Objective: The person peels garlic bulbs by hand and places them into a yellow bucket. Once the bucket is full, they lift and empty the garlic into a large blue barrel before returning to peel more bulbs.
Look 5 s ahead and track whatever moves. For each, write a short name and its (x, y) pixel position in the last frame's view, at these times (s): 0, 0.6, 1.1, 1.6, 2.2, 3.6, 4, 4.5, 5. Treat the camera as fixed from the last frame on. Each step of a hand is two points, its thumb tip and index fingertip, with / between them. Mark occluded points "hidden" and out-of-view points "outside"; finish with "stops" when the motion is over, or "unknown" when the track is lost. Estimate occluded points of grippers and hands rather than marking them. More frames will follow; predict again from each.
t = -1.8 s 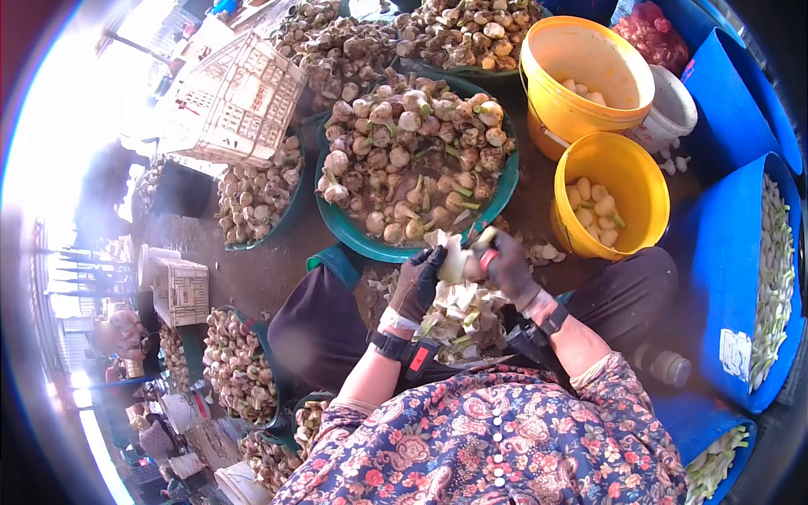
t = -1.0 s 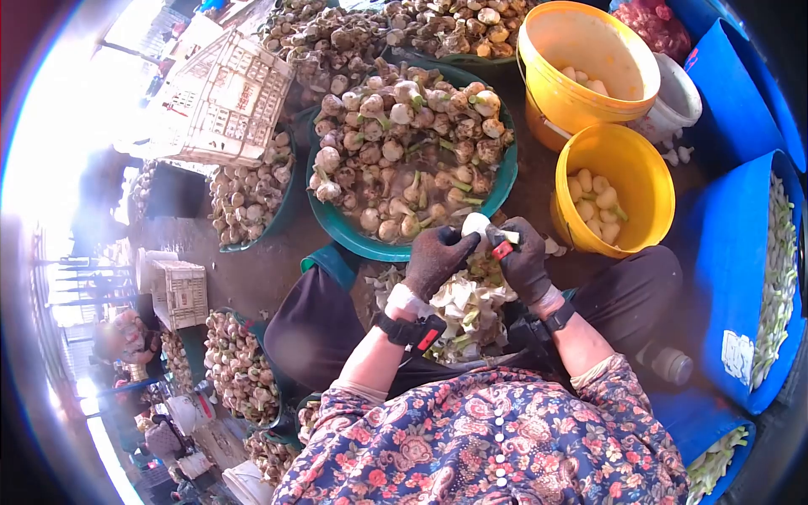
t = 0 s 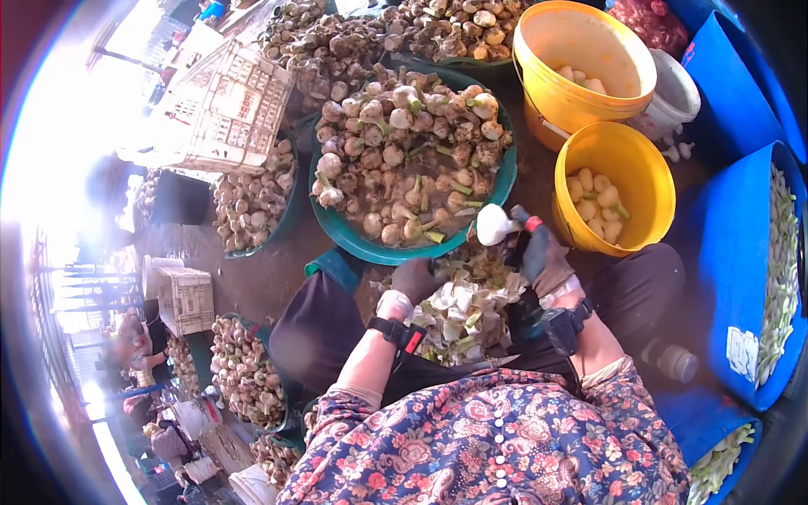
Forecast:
small garlic bulb: hidden hidden hidden (471, 246) (475, 256) (500, 220) (572, 29) hidden hidden
left hand: (443, 275)/(431, 271) (457, 212)/(452, 209) (469, 219)/(453, 215) (490, 260)/(477, 242) (492, 271)/(468, 229) (437, 311)/(436, 289) (452, 225)/(445, 210) (488, 261)/(470, 226) (460, 254)/(467, 232)
right hand: (520, 209)/(510, 221) (490, 221)/(472, 248) (502, 214)/(485, 229) (477, 240)/(485, 240) (490, 234)/(465, 258) (521, 203)/(516, 208) (520, 190)/(504, 197) (483, 229)/(488, 232) (490, 239)/(475, 237)

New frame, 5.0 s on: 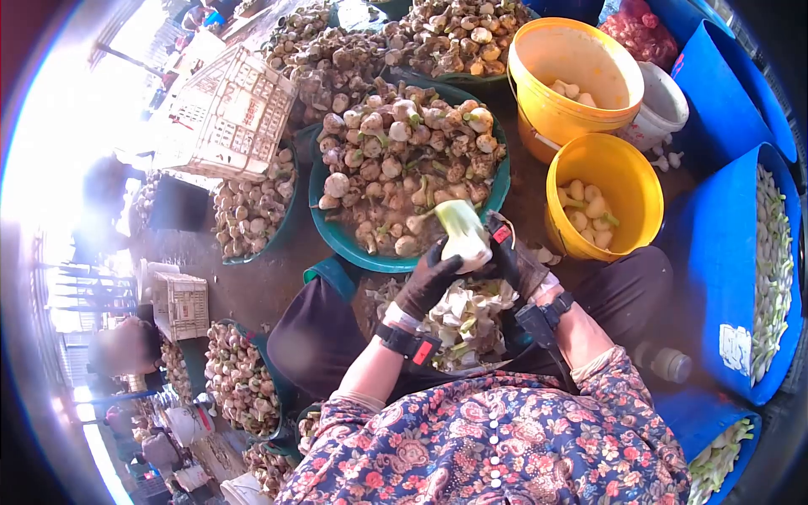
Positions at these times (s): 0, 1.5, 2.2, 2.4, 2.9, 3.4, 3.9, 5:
large garlic bulb: (468, 246) (476, 240) (476, 253) (485, 243) (482, 254) (472, 245) (501, 224) (611, 213)
left hand: (457, 257)/(463, 238) (415, 253)/(412, 241) (469, 271)/(467, 268) (473, 315)/(473, 309) (474, 284)/(472, 277) (466, 257)/(467, 260) (452, 303)/(443, 284) (457, 229)/(439, 215)
right hand: (485, 242)/(470, 241) (500, 222)/(484, 220) (480, 237)/(483, 233) (497, 220)/(496, 218) (487, 229)/(492, 227) (474, 251)/(487, 241) (525, 208)/(513, 209) (506, 203)/(488, 220)

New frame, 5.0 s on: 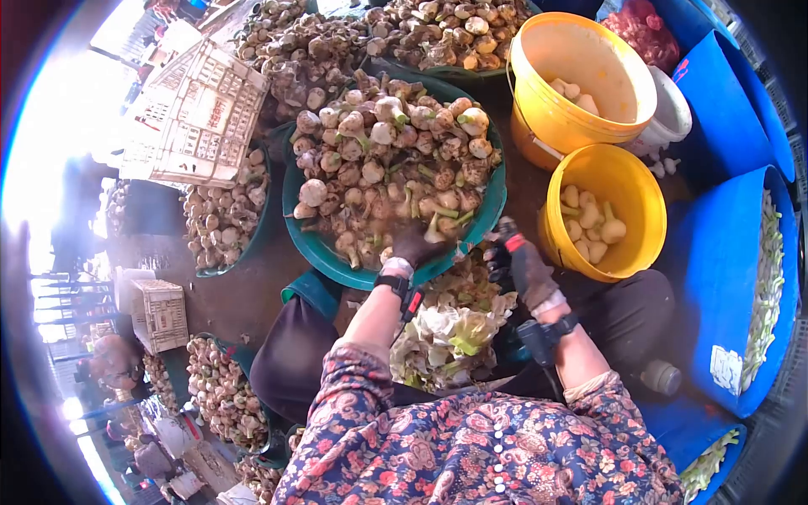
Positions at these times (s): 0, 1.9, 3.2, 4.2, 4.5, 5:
garlic bulb: hidden (444, 289) (452, 259) (461, 262) (450, 284) (482, 232)
left hand: (448, 245)/(426, 227) (428, 285)/(434, 280) (457, 286)/(435, 260) (389, 290)/(397, 292) (439, 281)/(443, 290) (419, 299)/(397, 286)
right hand: (507, 225)/(485, 240) (463, 292)/(462, 280) (477, 267)/(478, 278) (485, 256)/(473, 267) (473, 272)/(470, 282) (525, 225)/(505, 238)

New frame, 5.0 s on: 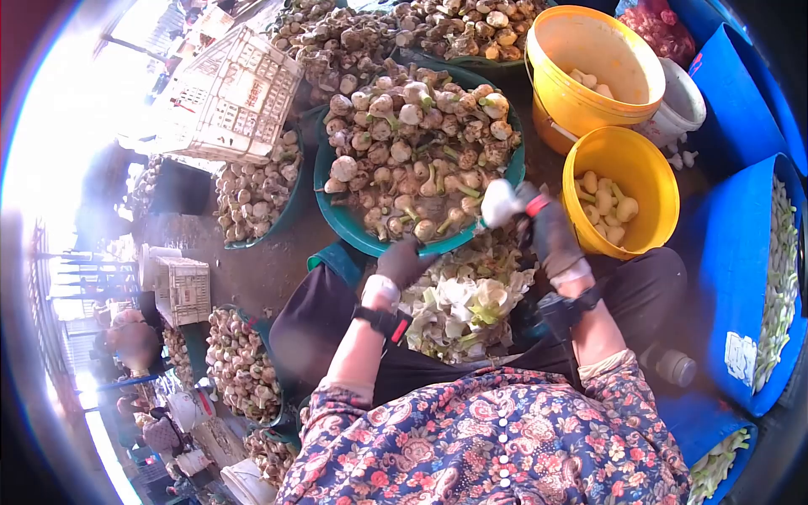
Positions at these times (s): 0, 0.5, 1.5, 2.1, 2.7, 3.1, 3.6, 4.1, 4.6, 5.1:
garlic bulb: (500, 202) (569, 61) hidden hidden hidden hidden hidden hidden hidden hidden
garlic bulb with green stem: (425, 230) (446, 227) (484, 245) (469, 244) (501, 230) (552, 189) (614, 187) stops
small garlic bulb: hidden hidden hidden hidden hidden hidden (466, 222) (479, 249) (474, 243) (469, 256)
left hand: (438, 264)/(418, 254) (449, 236)/(438, 221) (481, 259)/(447, 216) (461, 268)/(457, 247) (447, 305)/(450, 290) (441, 253)/(425, 245) (467, 230)/(464, 208) (490, 264)/(480, 232) (482, 252)/(473, 234) (471, 256)/(472, 251)
right hand: (536, 188)/(519, 201) (502, 213)/(488, 229) (493, 233)/(476, 244) (481, 258)/(467, 228) (519, 211)/(509, 217) (576, 182)/(544, 172) (489, 226)/(473, 240) (485, 232)/(482, 237) (493, 231)/(477, 240) (479, 248)/(474, 246)

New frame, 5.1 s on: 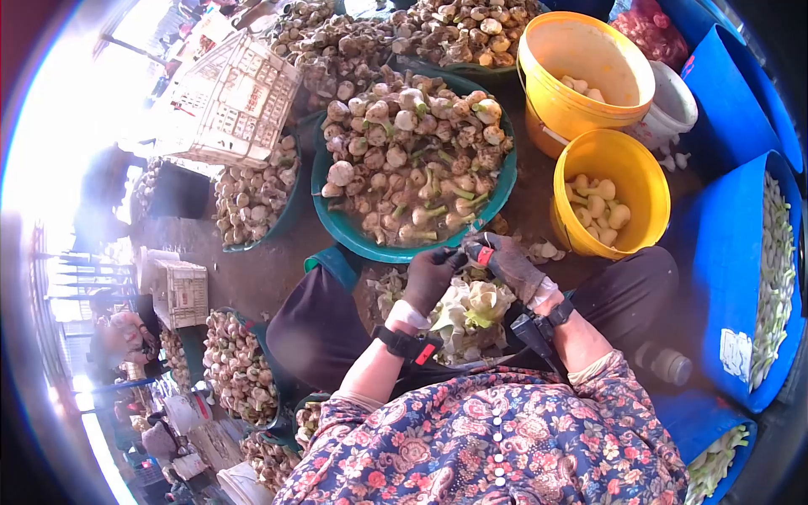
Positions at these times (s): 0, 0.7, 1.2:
small garlic bulb: (461, 256) (493, 231) (486, 250)
left hand: (463, 256)/(464, 251) (458, 326)/(454, 315) (486, 255)/(486, 247)
right hand: (470, 248)/(466, 247) (510, 211)/(498, 224) (493, 218)/(487, 238)

